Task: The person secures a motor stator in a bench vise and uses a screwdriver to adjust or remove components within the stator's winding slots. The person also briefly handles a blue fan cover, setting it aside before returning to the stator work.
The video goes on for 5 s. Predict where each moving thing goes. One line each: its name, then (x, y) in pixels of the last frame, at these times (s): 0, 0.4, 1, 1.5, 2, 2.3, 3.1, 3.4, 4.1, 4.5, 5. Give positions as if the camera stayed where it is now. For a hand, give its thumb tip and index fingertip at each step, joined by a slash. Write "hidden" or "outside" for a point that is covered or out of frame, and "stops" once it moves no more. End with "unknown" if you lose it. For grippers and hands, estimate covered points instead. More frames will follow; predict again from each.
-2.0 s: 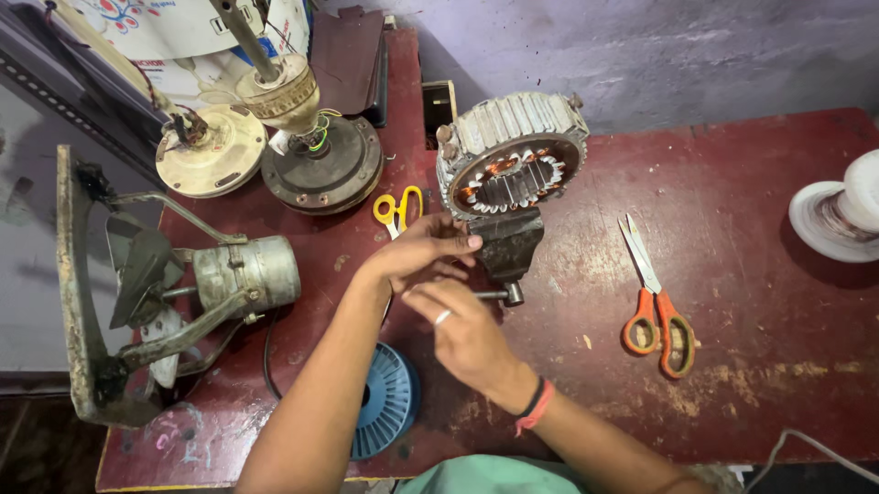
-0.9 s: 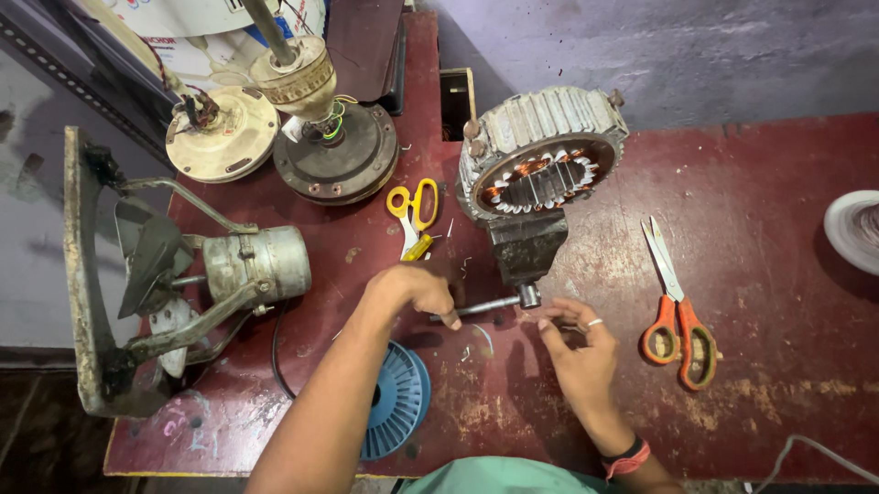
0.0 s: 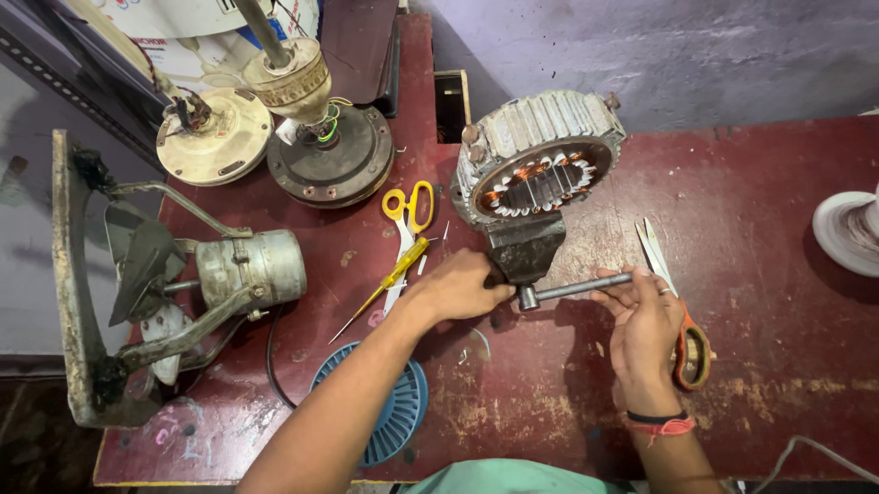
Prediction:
motor stator: (537, 158) (537, 158) (537, 158) (548, 144) (550, 147) (563, 137) (530, 145) (523, 145) stops
steel vise handle bar: (580, 287) (578, 280) (476, 303) (485, 308) (464, 312) stops
left hand: (511, 293)/(498, 284) (481, 284)/(475, 257) (553, 176)/(530, 69) (571, 155)/(537, 98) (566, 150)/(535, 99) (572, 146)/(541, 86) (496, 160)/(487, 108) (486, 158)/(474, 107) (506, 163)/(490, 119) (497, 146)/(486, 109) (497, 151)/(483, 113)
right hand: (645, 270)/(629, 272) (622, 262)/(613, 257) (448, 314)/(444, 290) (439, 337)/(425, 320) (600, 197)/(587, 180) (614, 180)/(593, 174) (621, 142)/(618, 117) (615, 138)/(614, 114) (612, 155)/(611, 129) (602, 233)/(605, 230) (466, 336)/(438, 309)

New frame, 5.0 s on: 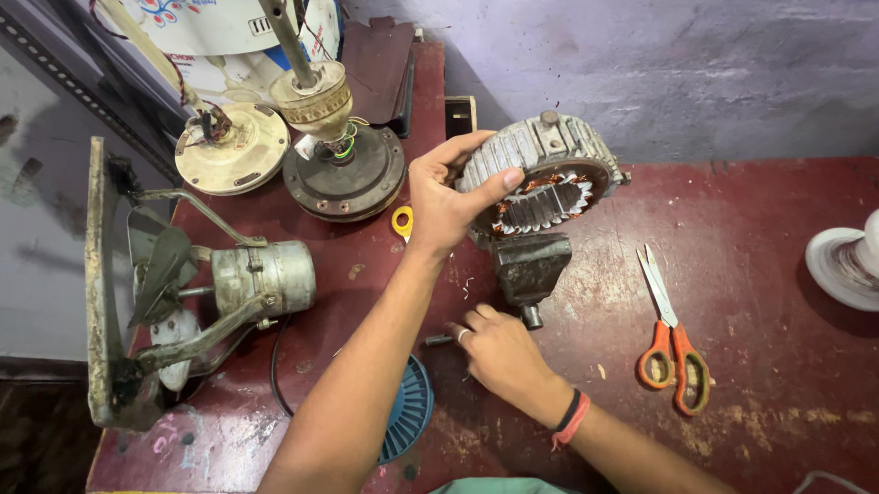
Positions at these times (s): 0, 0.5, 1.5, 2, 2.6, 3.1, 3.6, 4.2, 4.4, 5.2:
steel vise handle bar: (474, 331) (548, 298) (574, 317) (585, 307) (586, 306) (583, 307) (556, 311) (485, 322) stops
right hand: (474, 353)/(447, 325) (545, 291)/(567, 272) (616, 310)/(622, 303) (597, 298)/(645, 283) (528, 325)/(609, 283) (622, 301)/(630, 287) (608, 303)/(614, 294) (552, 312)/(555, 300) (517, 338)/(519, 322) (464, 340)/(447, 320)

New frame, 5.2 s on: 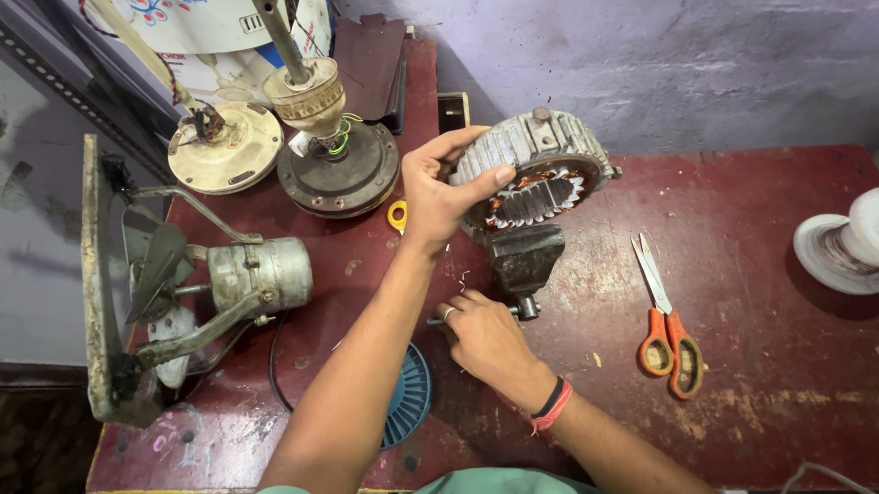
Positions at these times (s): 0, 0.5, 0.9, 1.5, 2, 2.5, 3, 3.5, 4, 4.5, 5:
steel vise handle bar: (475, 316) (477, 311) (577, 289) (517, 309) (470, 316) (511, 287) (575, 297) (486, 310) (473, 316) (541, 289) (557, 298)
right hand: (460, 331)/(443, 313) (442, 320)/(440, 305) (605, 272)/(622, 262) (572, 291)/(572, 292) (464, 341)/(460, 315) (500, 285)/(512, 263) (609, 284)/(616, 284) (543, 298)/(543, 293) (443, 347)/(433, 310) (554, 265)/(551, 253) (604, 288)/(609, 281)

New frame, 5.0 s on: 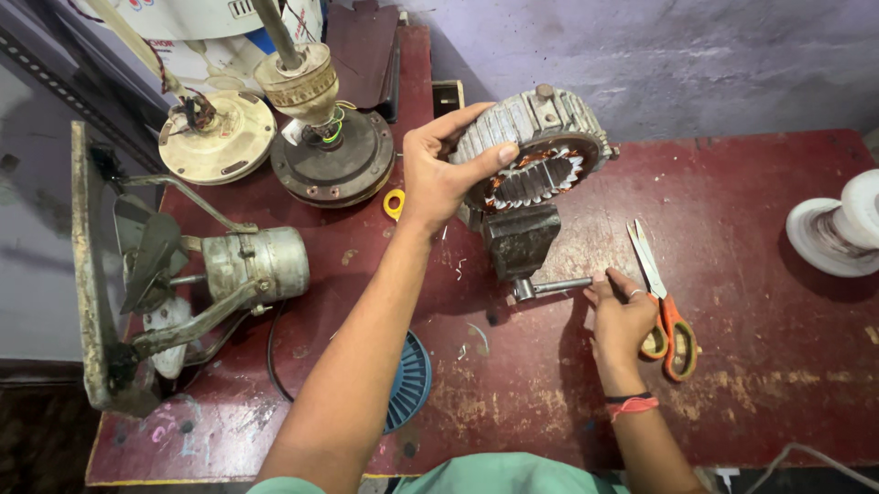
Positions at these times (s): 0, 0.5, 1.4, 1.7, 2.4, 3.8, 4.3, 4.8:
steel vise handle bar: (556, 287) (469, 301) (584, 274) (569, 284) (576, 282) stops
left hand: (510, 152)/(500, 110) (513, 155)/(502, 113) (511, 153)/(500, 113) (511, 153)/(498, 114) (511, 161)/(498, 119) (516, 156)/(500, 116) (533, 159)/(520, 104) (579, 150)/(559, 80)
right hand: (602, 276)/(608, 270) (515, 299)/(530, 276) (612, 264)/(628, 270) (597, 270)/(626, 266) (564, 77)/(539, 125) (600, 165)/(583, 126) (605, 163)/(590, 125) (599, 152)/(589, 123)

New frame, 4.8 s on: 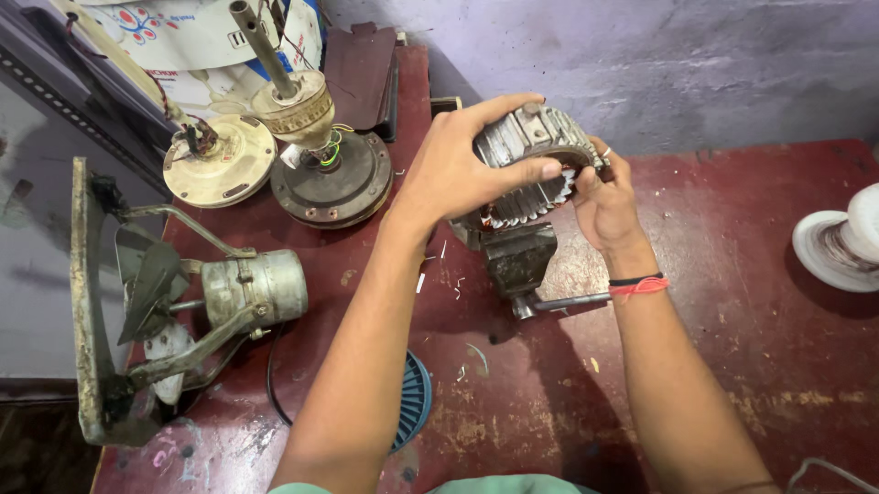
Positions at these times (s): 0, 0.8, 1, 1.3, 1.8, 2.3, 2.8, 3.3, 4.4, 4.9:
steel vise handle bar: (569, 302) (567, 303) (553, 302) (494, 312) (478, 316) (533, 286) (568, 294) (522, 306) (476, 315) (475, 311)
left hand: (558, 171)/(539, 100) (540, 163)/(532, 103) (539, 165)/(531, 104) (537, 164)/(532, 103) (542, 165)/(534, 101) (536, 163)/(527, 99) (538, 163)/(528, 102) (539, 164)/(532, 103) (536, 171)/(531, 109) (537, 175)/(528, 94)
right hand: (588, 167)/(578, 138) (597, 291)/(629, 283) (591, 293)/(610, 286) (547, 310)/(558, 294) (453, 351)/(450, 312) (529, 269)/(552, 264) (610, 268)/(621, 268) (571, 285)/(568, 293) (419, 333)/(419, 325) (414, 334)/(429, 334)

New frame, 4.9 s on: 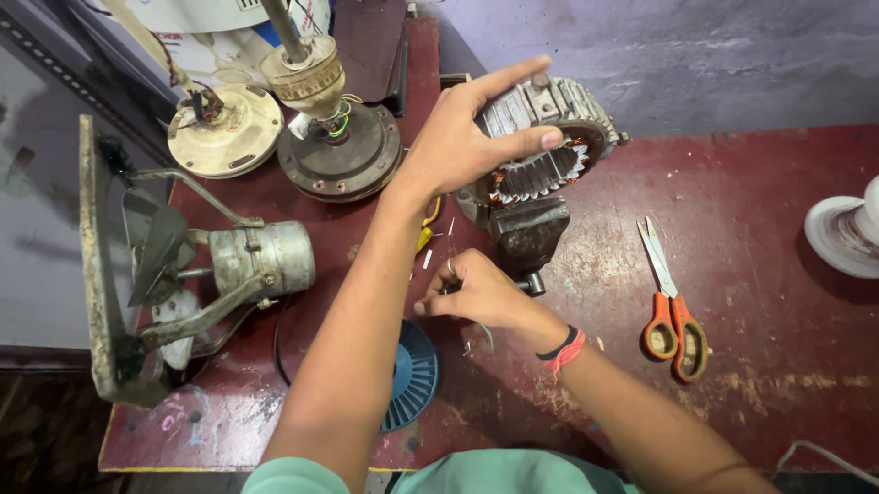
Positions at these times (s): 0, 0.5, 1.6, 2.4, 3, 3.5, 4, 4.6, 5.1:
steel vise handle bar: (483, 287) (488, 274) (470, 291) (467, 276) (469, 279) (471, 275) (471, 278) (486, 276) (490, 275)
left hand: (555, 144)/(548, 61) (472, 238)/(453, 165) (514, 246)/(514, 194) (505, 241)/(501, 189) (507, 243)/(507, 193) (501, 243)/(502, 195) (512, 225)/(491, 170) (507, 207)/(506, 164) (508, 206)/(506, 165)
right hand: (423, 307)/(437, 308) (423, 301)/(446, 306) (418, 315)/(447, 301) (407, 285)/(420, 288) (408, 292)/(447, 294) (420, 272)/(444, 288) (432, 278)/(437, 266) (459, 279)/(459, 263) (532, 226)/(548, 216)

